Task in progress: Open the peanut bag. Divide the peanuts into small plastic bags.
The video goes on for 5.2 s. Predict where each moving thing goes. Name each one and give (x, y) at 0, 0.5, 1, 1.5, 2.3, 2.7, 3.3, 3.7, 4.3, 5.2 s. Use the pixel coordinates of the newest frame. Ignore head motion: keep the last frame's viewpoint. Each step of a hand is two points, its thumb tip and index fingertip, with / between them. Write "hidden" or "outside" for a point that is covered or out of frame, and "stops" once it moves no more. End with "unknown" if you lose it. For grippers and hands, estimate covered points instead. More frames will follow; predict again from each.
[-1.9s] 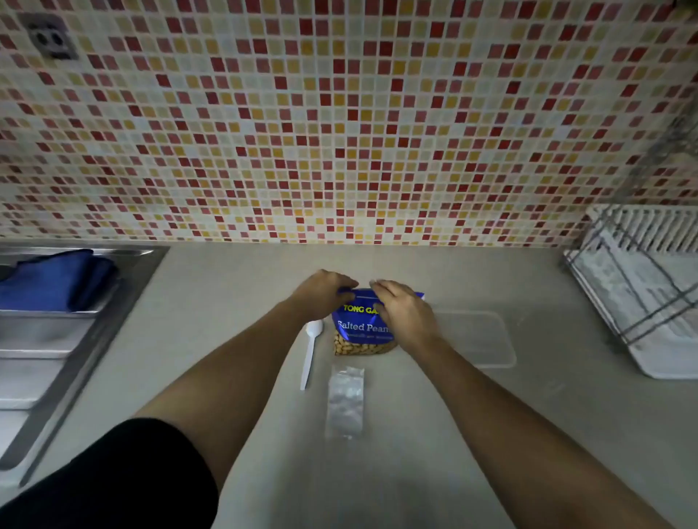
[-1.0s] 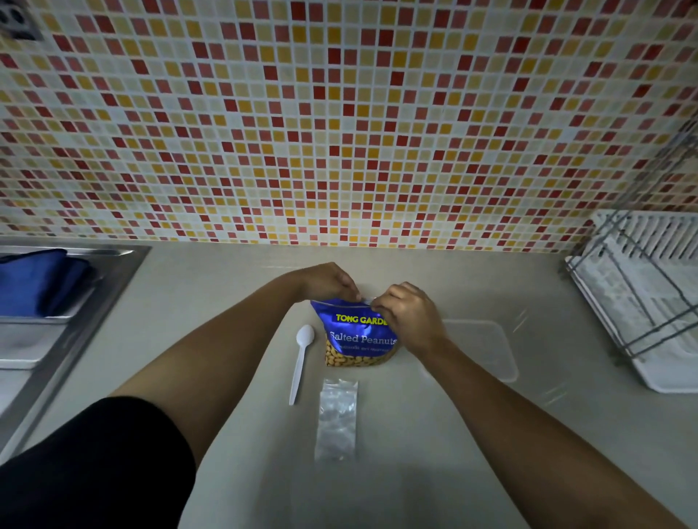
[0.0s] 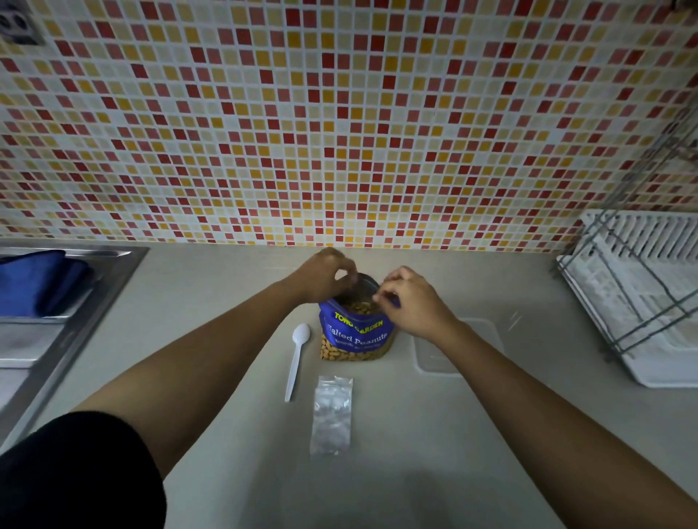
white plastic spoon: (296, 359) (296, 359) (296, 359) (295, 356) (335, 268) (342, 292) stops
small clear zip bag: (332, 416) (332, 416) (332, 416) (332, 416) (332, 416) (332, 416) (332, 416) (336, 415) (335, 415) (358, 363)
left hand: (348, 284)/(348, 283) (336, 308)/(339, 295) (317, 269)/(316, 276) (289, 365)/(284, 363) (322, 251)/(316, 246) (335, 264)/(328, 273) (331, 357)/(326, 358) (333, 405)/(331, 385) (329, 388)/(327, 388) (342, 356)/(344, 335)
right hand: (374, 302)/(375, 304) (375, 318)/(381, 284) (377, 314)/(380, 283) (375, 316)/(378, 284) (374, 318)/(381, 283) (373, 318)/(379, 283) (368, 364)/(373, 368) (368, 416)/(372, 379) (363, 387)/(358, 391) (372, 371)/(377, 344)

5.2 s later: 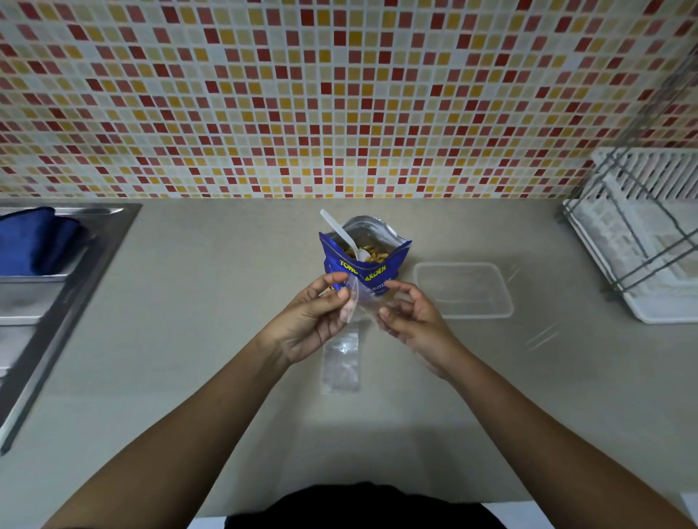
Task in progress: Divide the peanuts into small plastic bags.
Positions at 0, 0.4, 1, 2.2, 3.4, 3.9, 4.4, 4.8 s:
small clear zip bag: (365, 302) (375, 300) (373, 274) (378, 258) (382, 265) (383, 259) (388, 260) (389, 255)
left hand: (351, 293)/(351, 275) (346, 299)/(359, 267) (344, 263)/(348, 261) (341, 248)/(349, 248) (349, 252)/(355, 256) (350, 249)/(355, 244) (360, 256)/(365, 253) (369, 237)/(372, 250)
right hand: (379, 312)/(384, 285) (393, 299)/(399, 268) (396, 268)/(394, 265) (400, 263)/(413, 239) (386, 271)/(393, 240) (401, 260)/(409, 223) (364, 284)/(373, 233) (367, 278)/(374, 229)

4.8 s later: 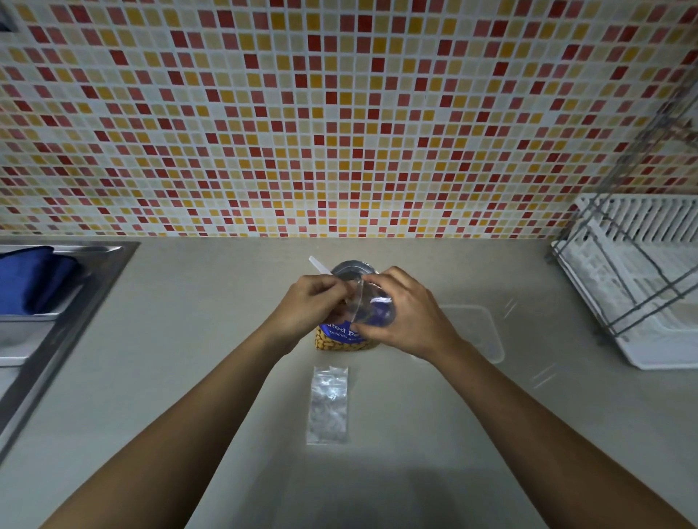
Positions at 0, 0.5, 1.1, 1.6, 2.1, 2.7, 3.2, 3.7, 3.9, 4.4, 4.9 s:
white plastic spoon: (322, 267) (322, 267) (336, 282) (329, 274) (331, 284) (318, 275) (313, 261) (307, 256) (314, 251) (324, 241) (334, 248)
small clear zip bag: (373, 304) (370, 305) (398, 297) (399, 302) (397, 299) (390, 286) (379, 285) (373, 283) (370, 282) stops
left hand: (355, 286)/(358, 299) (344, 290)/(353, 307) (330, 260)/(314, 264) (331, 249)/(327, 255) (324, 265)/(329, 275) (290, 256)/(298, 261) (284, 240)/(293, 245) (279, 234)/(287, 239) (289, 229)/(296, 234) (303, 213)/(311, 221) (321, 222)/(326, 231)
right hand: (352, 326)/(361, 277) (350, 326)/(360, 280) (375, 311)/(387, 276) (381, 312)/(385, 287) (377, 307)/(381, 286) (370, 301)/(381, 266) (360, 299)/(372, 268) (357, 298)/(368, 267) (351, 296)/(363, 267) (347, 294)/(360, 265) (337, 294)/(357, 263)

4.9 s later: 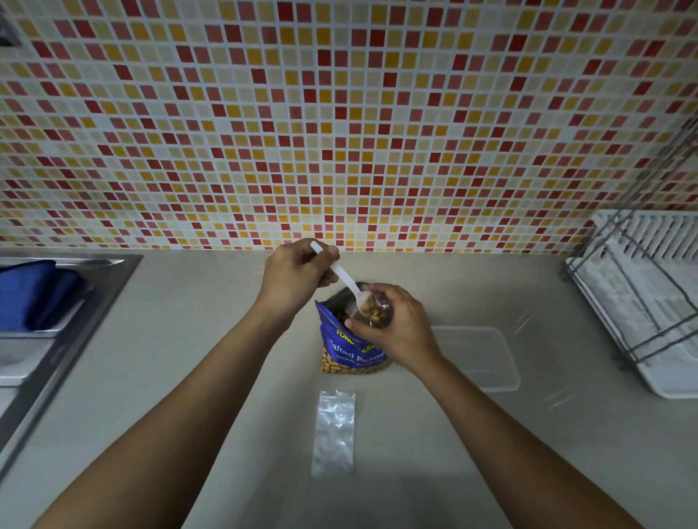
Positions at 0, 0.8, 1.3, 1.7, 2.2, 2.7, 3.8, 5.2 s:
white plastic spoon: (344, 276) (357, 246) (349, 302) (347, 307) (342, 308) (317, 289) (332, 278) (320, 298)
small clear zip bag: (375, 310) (399, 302) (408, 308) (407, 323) (413, 322) (400, 311) (405, 324) (520, 454)
left hand: (330, 246)/(335, 255) (345, 217)/(355, 226) (347, 285)/(348, 289) (341, 284)/(338, 299) (323, 287)/(330, 295) (287, 268)/(294, 272) (312, 247)/(315, 256) (506, 479)/(513, 472)
right hand: (346, 320)/(367, 287) (372, 291)/(389, 265) (388, 313)/(399, 290) (385, 329)/(393, 307) (391, 327)/(399, 302) (375, 321)/(391, 289) (383, 300)/(406, 296) (525, 456)/(524, 456)

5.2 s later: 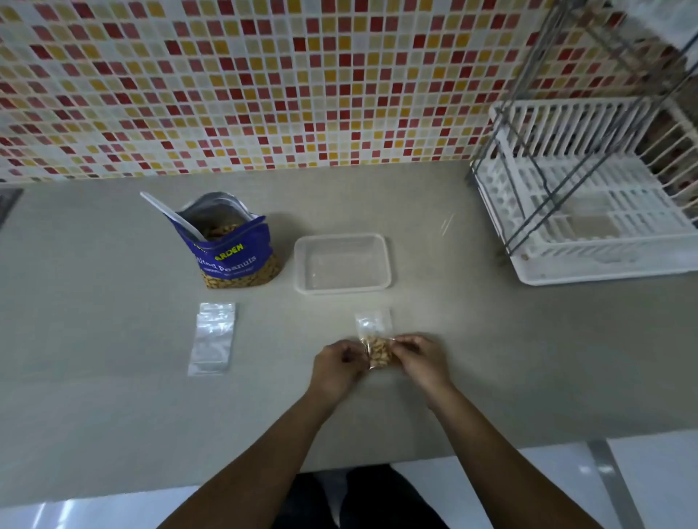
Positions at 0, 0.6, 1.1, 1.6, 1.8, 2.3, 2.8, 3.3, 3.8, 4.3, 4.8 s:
small clear zip bag: (376, 340) (383, 334) (343, 338) stops
small clear zip bag: (213, 338) (213, 338) (233, 341) (222, 338) (222, 336) (215, 319) (199, 251) (201, 241) (203, 234) (205, 230) (197, 215)
left hand: (364, 362)/(368, 355) (365, 342)/(360, 318) (222, 326)/(226, 312) (213, 321)/(215, 300) (214, 319)/(218, 304) (189, 301)/(182, 300) (169, 248)/(179, 239) (166, 236)/(169, 227) (173, 223)/(178, 220) (184, 220)/(192, 219) (170, 201)/(172, 197)
right hand: (390, 343)/(391, 343) (400, 332)/(402, 335) (271, 344)/(278, 321) (257, 358)/(275, 320) (254, 359)/(272, 318) (207, 333)/(222, 312) (228, 250)/(239, 225) (228, 241)/(243, 211) (215, 241)/(228, 198) (170, 255)/(197, 196) (203, 210)/(247, 175)

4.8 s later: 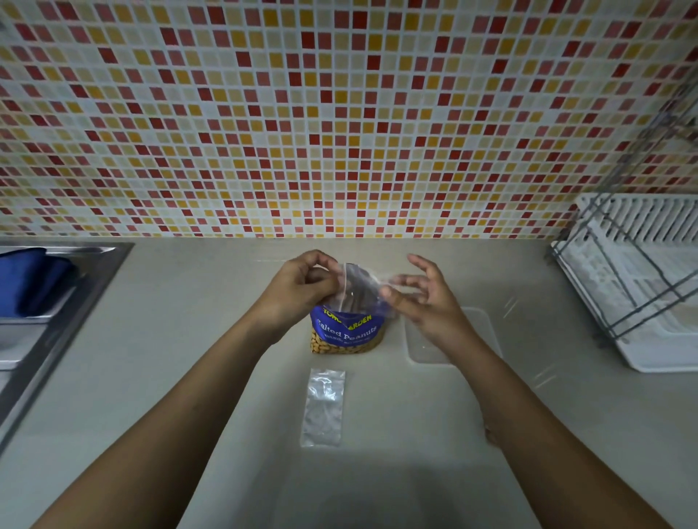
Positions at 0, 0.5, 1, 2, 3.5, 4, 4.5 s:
white plastic spoon: (305, 275) (305, 275) (305, 275) (305, 275) (339, 286) (325, 285) (304, 264)
small clear zip bag: (361, 290) (363, 290) (361, 287) (366, 301) (396, 289) (403, 282) (382, 287)
left hand: (339, 276)/(343, 273) (338, 273)/(342, 281) (332, 262)/(340, 267) (349, 285)/(353, 295) (326, 261)/(333, 277) (295, 262)/(302, 272) (267, 240)/(277, 245)
right hand: (379, 288)/(400, 255) (388, 285)/(401, 253) (392, 277)/(400, 255) (343, 321)/(354, 267) (381, 299)/(384, 280) (382, 292)/(393, 266) (359, 301)/(373, 264)

